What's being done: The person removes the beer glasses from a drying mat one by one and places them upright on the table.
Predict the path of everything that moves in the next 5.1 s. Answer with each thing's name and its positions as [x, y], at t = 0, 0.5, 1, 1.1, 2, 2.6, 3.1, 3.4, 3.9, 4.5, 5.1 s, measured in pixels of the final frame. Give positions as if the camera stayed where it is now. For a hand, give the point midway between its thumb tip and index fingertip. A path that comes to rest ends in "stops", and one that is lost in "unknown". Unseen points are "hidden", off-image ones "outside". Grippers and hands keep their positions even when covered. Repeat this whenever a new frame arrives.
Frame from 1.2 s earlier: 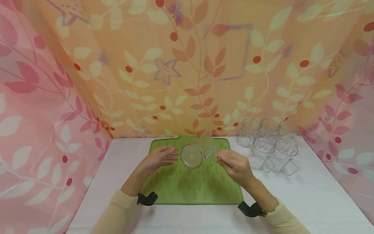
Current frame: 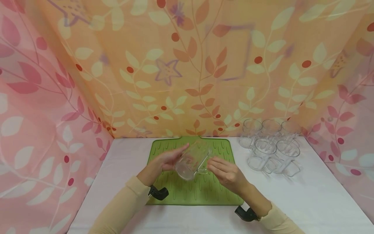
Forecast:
clear beer glass with handle: [193, 161] [193, 161] [193, 162] [193, 162] [193, 164] [193, 166] [195, 167] [195, 168] [195, 168] [196, 168] [207, 159]
left hand: [190, 153] [193, 154] [191, 153] [191, 153] [191, 158] [189, 159] [191, 162] [192, 163] [192, 164] [193, 163] [189, 163]
right hand: [208, 168] [208, 168] [207, 170] [206, 172] [213, 162] [216, 159] [214, 160] [214, 162] [213, 164] [215, 163] [226, 158]

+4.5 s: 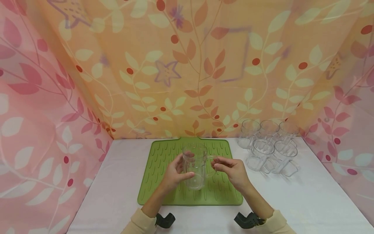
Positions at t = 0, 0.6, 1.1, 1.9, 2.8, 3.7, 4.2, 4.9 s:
clear beer glass with handle: [195, 168] [206, 159] [220, 149] [239, 140] [265, 130] [299, 128] [316, 131] [316, 143]
left hand: [192, 163] [188, 163] [174, 163] [165, 168] [153, 179] [146, 191] [145, 193] unknown
right hand: [214, 163] [225, 158] [240, 151] [259, 145] [288, 135] [322, 139] [339, 143] [340, 154]

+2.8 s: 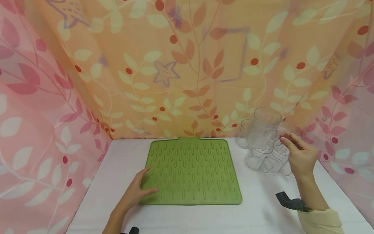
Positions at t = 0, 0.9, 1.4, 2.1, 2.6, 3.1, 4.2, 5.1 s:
clear beer glass with handle: [264, 130] [297, 128] [314, 131] [314, 142] [308, 150] [299, 158] stops
left hand: [152, 179] [145, 191] [144, 193] unknown
right hand: [286, 135] [320, 138] [336, 142] [338, 154] [327, 163] [317, 169] [314, 170] [319, 170]

